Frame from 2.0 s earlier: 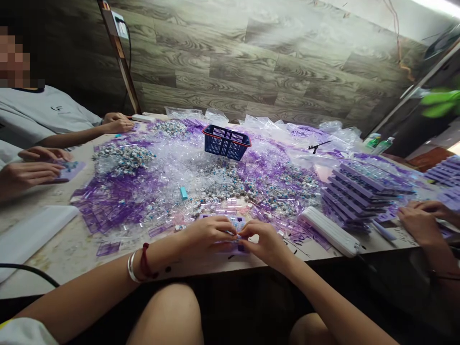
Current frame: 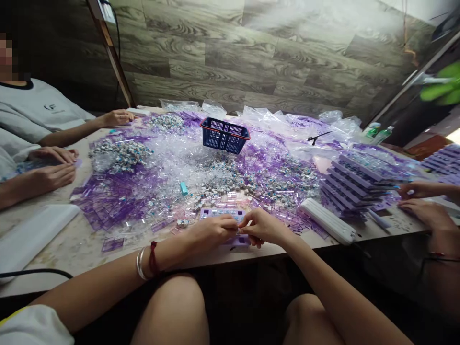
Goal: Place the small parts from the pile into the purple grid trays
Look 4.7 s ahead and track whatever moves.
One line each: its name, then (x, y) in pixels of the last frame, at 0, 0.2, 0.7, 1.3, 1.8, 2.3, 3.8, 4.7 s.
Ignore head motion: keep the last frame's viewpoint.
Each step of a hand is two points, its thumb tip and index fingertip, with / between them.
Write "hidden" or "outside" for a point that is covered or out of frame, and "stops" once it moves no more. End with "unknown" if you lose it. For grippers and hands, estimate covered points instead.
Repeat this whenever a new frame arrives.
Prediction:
right hand: (238, 230)/(240, 235) (238, 232)/(240, 236) (247, 214)/(242, 216) (247, 191)/(243, 191) (235, 198)/(231, 196) (206, 239)/(196, 236) (217, 235)/(209, 243) (217, 239)/(220, 235)

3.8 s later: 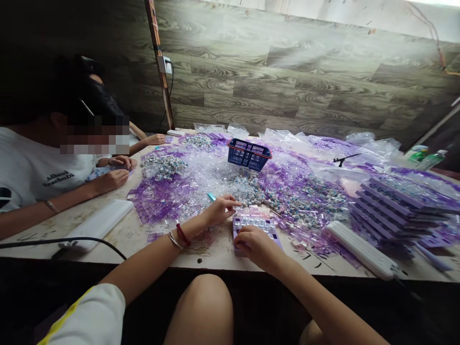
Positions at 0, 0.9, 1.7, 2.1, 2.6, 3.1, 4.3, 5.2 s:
left hand: (234, 208)/(243, 206) (242, 244)/(244, 239) (238, 244)/(241, 241) (241, 245)/(238, 237) (243, 247)/(241, 241) (244, 247)/(242, 244) (244, 246)/(242, 245) (245, 246)/(239, 249)
right hand: (240, 242)/(233, 248) (241, 245)/(243, 242) (240, 244)/(238, 245) (241, 243)/(239, 248) (246, 245)/(244, 254) (247, 245)/(244, 255) (243, 247)/(238, 247) (247, 245)/(244, 254)

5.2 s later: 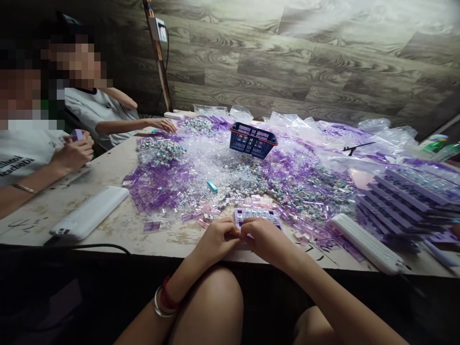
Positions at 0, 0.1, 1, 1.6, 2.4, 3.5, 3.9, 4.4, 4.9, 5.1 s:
purple grid tray: (258, 228) (258, 228) (258, 228) (258, 228) (258, 231) (244, 233) (239, 245) (243, 247) stops
left hand: (245, 238)/(239, 241) (245, 239)/(238, 241) (250, 244)/(247, 236) (250, 243)/(250, 244) (248, 247)/(249, 214) (229, 210)/(228, 209) (229, 208)/(228, 214) (237, 214)/(233, 217) (231, 208)/(239, 216) (230, 207)/(240, 217)
right hand: (247, 237)/(244, 246) (248, 238)/(244, 247) (253, 238)/(251, 241) (264, 240)/(257, 238) (271, 236)/(261, 229) (259, 238)/(253, 234) (250, 256)/(244, 251) (253, 239)/(247, 235) (239, 219)/(236, 214) (237, 219)/(231, 215)

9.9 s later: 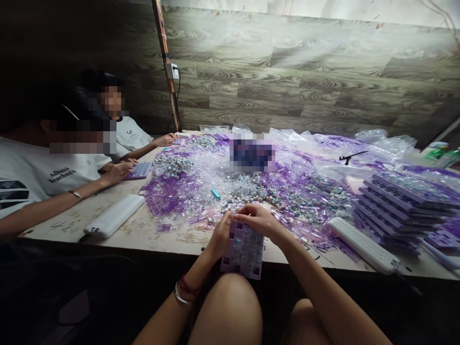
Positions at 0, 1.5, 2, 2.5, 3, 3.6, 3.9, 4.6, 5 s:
purple grid tray: (243, 248) (243, 246) (245, 246) (245, 245) (242, 239) (253, 241) (251, 245) (246, 229) (246, 229)
left hand: (232, 213)/(238, 221) (232, 215)/(239, 221) (234, 214)/(241, 218) (233, 215)/(239, 218) (226, 211)/(229, 216) (234, 223)/(226, 223) (232, 242)/(222, 243) (183, 164)/(181, 158) (194, 189)/(199, 187)
right hand: (233, 215)/(236, 219) (235, 216)/(229, 214) (235, 219)/(231, 214) (235, 220)/(231, 214) (248, 213)/(247, 202) (249, 241)/(243, 217) (251, 245)/(233, 225) (231, 240)/(227, 217) (235, 239)/(228, 218)

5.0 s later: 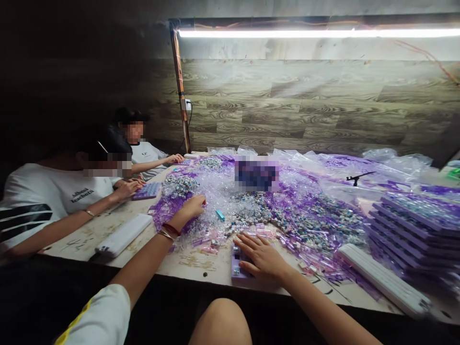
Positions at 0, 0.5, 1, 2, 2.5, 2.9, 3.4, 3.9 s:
left hand: (201, 208)/(206, 207) (220, 205)/(218, 204) (254, 238)/(260, 234) (256, 246)/(263, 240) (259, 243)/(261, 242) stops
right hand: (239, 264)/(233, 240) (280, 228)/(277, 218) (270, 220)/(267, 212) (273, 269)/(264, 266) (269, 264)/(262, 265) (269, 263)/(263, 266) (271, 263)/(265, 259) (272, 263)/(267, 263)

